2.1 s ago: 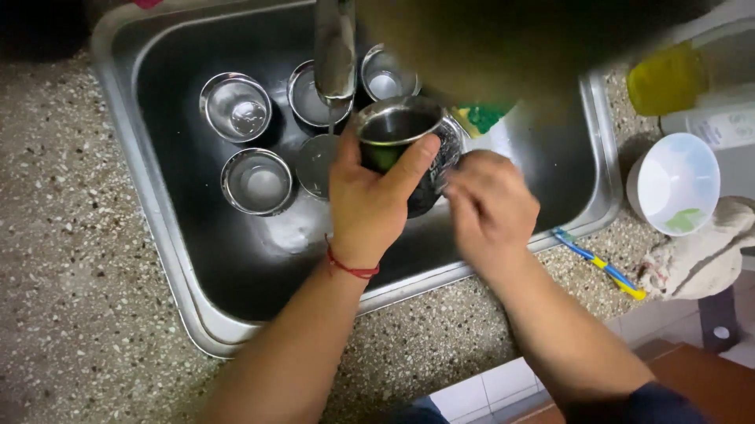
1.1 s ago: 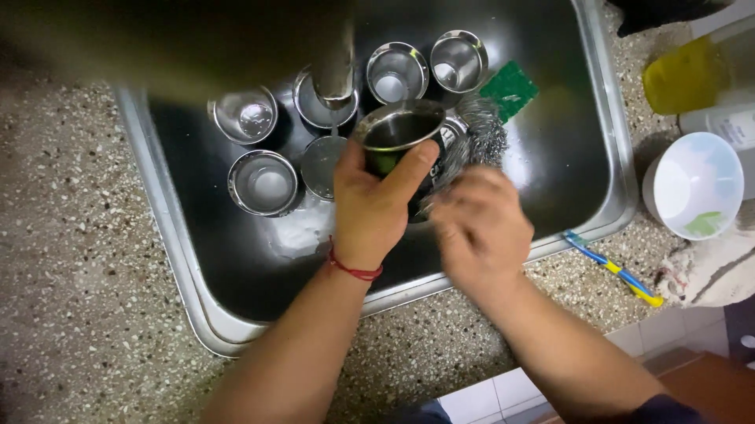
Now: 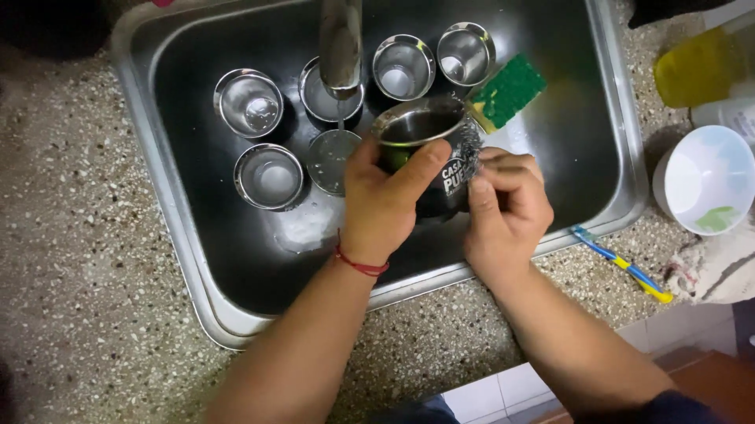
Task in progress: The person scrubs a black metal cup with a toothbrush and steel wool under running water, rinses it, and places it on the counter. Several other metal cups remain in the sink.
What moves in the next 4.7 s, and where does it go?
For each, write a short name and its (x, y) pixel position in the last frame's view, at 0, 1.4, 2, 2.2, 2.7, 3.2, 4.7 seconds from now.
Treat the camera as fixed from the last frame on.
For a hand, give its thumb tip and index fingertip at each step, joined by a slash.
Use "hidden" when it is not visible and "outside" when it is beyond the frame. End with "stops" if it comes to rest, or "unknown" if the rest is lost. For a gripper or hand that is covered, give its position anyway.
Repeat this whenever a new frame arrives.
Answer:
black metal cup with white logo: (427, 159) (413, 151) (430, 157) (414, 150) (406, 149) (327, 121) (333, 114)
steel wool scrubber: (468, 147) (465, 141) (472, 143) (470, 137) (477, 160) (488, 164) (495, 159)
left hand: (455, 145)/(428, 129) (452, 136)/(416, 116) (449, 148)/(421, 139) (451, 140)/(418, 126) (406, 115)/(399, 126) (299, 94)/(285, 87) (288, 87)/(312, 80)
right hand: (472, 180)/(473, 184) (452, 179)/(452, 181) (476, 163)/(480, 178) (449, 184)/(454, 198) (513, 157)/(512, 173) (530, 144)/(532, 156) (537, 144)/(540, 155)

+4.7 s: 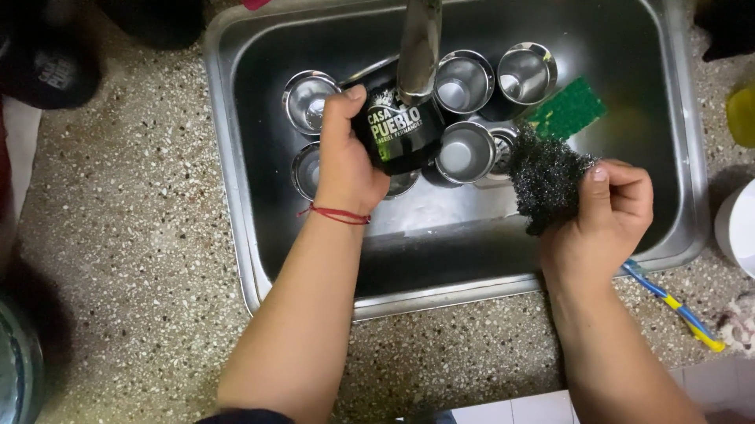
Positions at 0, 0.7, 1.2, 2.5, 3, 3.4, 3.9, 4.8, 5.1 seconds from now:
black metal cup with white logo: (396, 120) (403, 119) (392, 121) (394, 135) (395, 133) (396, 134) (386, 129) (403, 120) (380, 110)
steel wool scrubber: (551, 180) (515, 186) (438, 126) (457, 115) (440, 112) (453, 107) (446, 121) (447, 92) (502, 107)
left hand: (361, 91)/(381, 86) (373, 86)/(386, 84) (392, 81)/(390, 79) (398, 96)/(391, 97) (400, 97)/(379, 104) (410, 102)/(386, 103) (394, 100)/(377, 107) (373, 93)/(391, 77) (363, 92)/(367, 68)
right hand: (598, 169)/(599, 181) (558, 171)/(562, 172) (428, 134)/(435, 129) (446, 146)/(427, 146) (427, 158)/(416, 152) (438, 149)/(418, 149) (426, 156)/(412, 154) (473, 117)/(475, 110) (570, 91)/(589, 88)

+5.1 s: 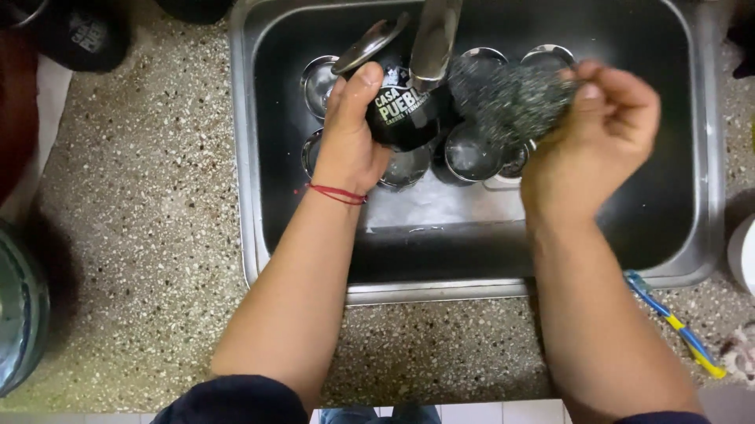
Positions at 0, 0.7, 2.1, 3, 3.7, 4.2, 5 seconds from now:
black metal cup with white logo: (393, 94) (437, 139) (457, 128) (533, 203) stops
left hand: (377, 73)/(384, 51) (443, 85)/(447, 92) (419, 87)/(439, 56) (539, 215)/(540, 157) (545, 232)/(528, 157) (546, 223)/(532, 151) (541, 212)/(537, 152)

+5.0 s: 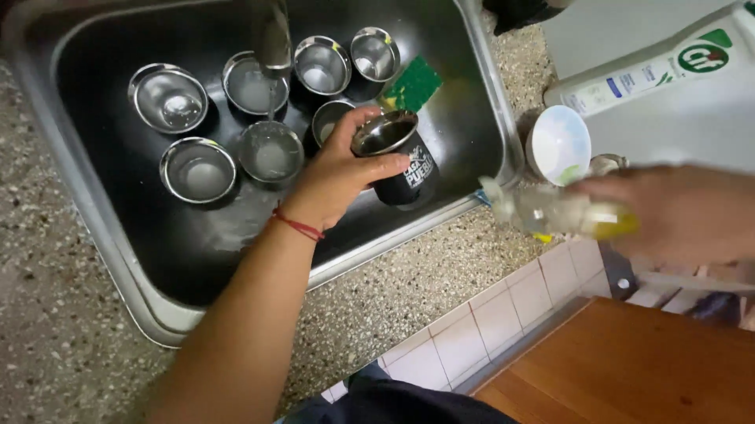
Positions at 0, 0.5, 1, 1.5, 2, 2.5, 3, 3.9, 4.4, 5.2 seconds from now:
black metal cup with white logo: (395, 157) (398, 163) (406, 171) (385, 150) (382, 148) (369, 177) (358, 126) (386, 162) (378, 166) (384, 173)
clear bottle of yellow dish soap: (578, 212) (543, 176) (572, 172) (633, 27) (568, 44) stops
blue and yellow toothbrush: (513, 217) (513, 217) (513, 217) (513, 217) (513, 217) (378, 141) (436, 174) (461, 153) (441, 176) (468, 184)
left hand: (406, 162)/(388, 116) (406, 167)/(401, 120) (405, 164)/(402, 110) (382, 119)/(374, 101) (376, 102)/(375, 104) (397, 126)/(388, 128) (311, 76)/(327, 86) (378, 91)/(401, 126) (378, 91)/(393, 123) (372, 93)/(413, 127)
right hand: (601, 244)/(562, 182) (592, 199)/(540, 155) (597, 211)/(561, 137) (612, 43)/(682, 23) (599, 147)/(649, 125) (390, 151)/(392, 134) (445, 175)/(441, 168) (455, 172)/(464, 174) (444, 184)/(461, 186) (464, 216)/(470, 221)

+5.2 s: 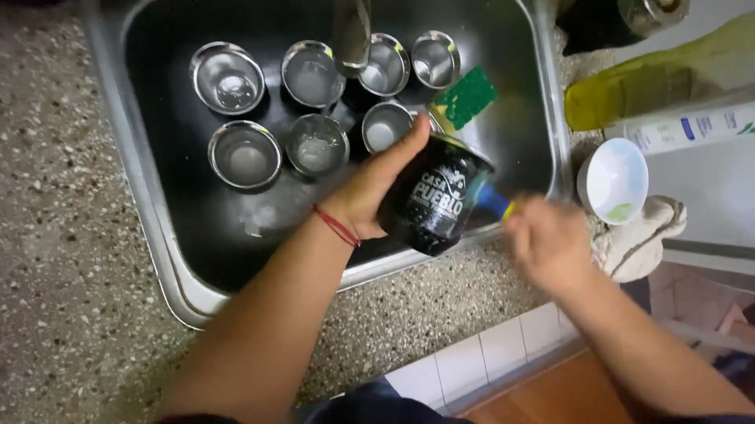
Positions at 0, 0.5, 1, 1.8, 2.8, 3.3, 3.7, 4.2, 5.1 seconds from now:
black metal cup with white logo: (436, 193) (437, 184) (439, 192) (433, 175) (437, 176) (428, 183) (432, 185) (354, 118) (321, 118)
blue and yellow toothbrush: (510, 211) (516, 189) (491, 192) (499, 182) (471, 209) (496, 199) (475, 220) (542, 247) (543, 247)
left hand: (443, 112)/(473, 149) (438, 106)/(473, 144) (439, 129)/(461, 135) (439, 104)/(459, 138) (422, 106)/(459, 117) (420, 116)/(456, 136) (419, 112)/(455, 145) (327, 57)/(353, 63) (230, 36)/(272, 55)
right hand: (500, 243)/(504, 250) (510, 217)/(513, 220) (496, 203)/(492, 188) (495, 218)/(497, 214) (488, 199)/(484, 198) (503, 213)/(505, 225) (486, 222)/(489, 222) (543, 255)/(543, 232) (368, 92)/(350, 76)

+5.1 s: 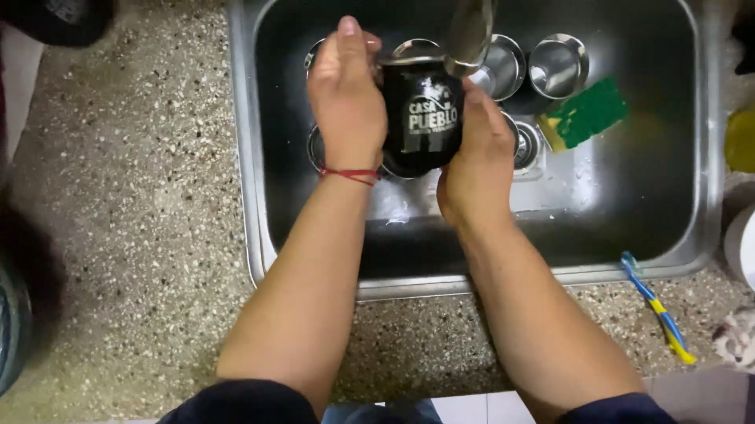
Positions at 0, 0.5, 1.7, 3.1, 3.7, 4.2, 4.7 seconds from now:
black metal cup with white logo: (421, 115) (441, 98) (450, 81) (448, 94) (441, 91) (448, 91) (442, 86)
left hand: (351, 26)/(385, 47) (402, 49)/(424, 12) (415, 80)/(414, 30) (438, 61)/(423, 25) (420, 56)/(409, 6) (435, 64)/(423, 23) (478, 98)/(426, 10)
right hand: (477, 92)/(459, 74) (498, 81)/(477, 54) (493, 81)/(466, 42) (464, 86)/(462, 63) (490, 64)/(454, 55) (506, 69)/(471, 62) (490, 65)/(461, 44)

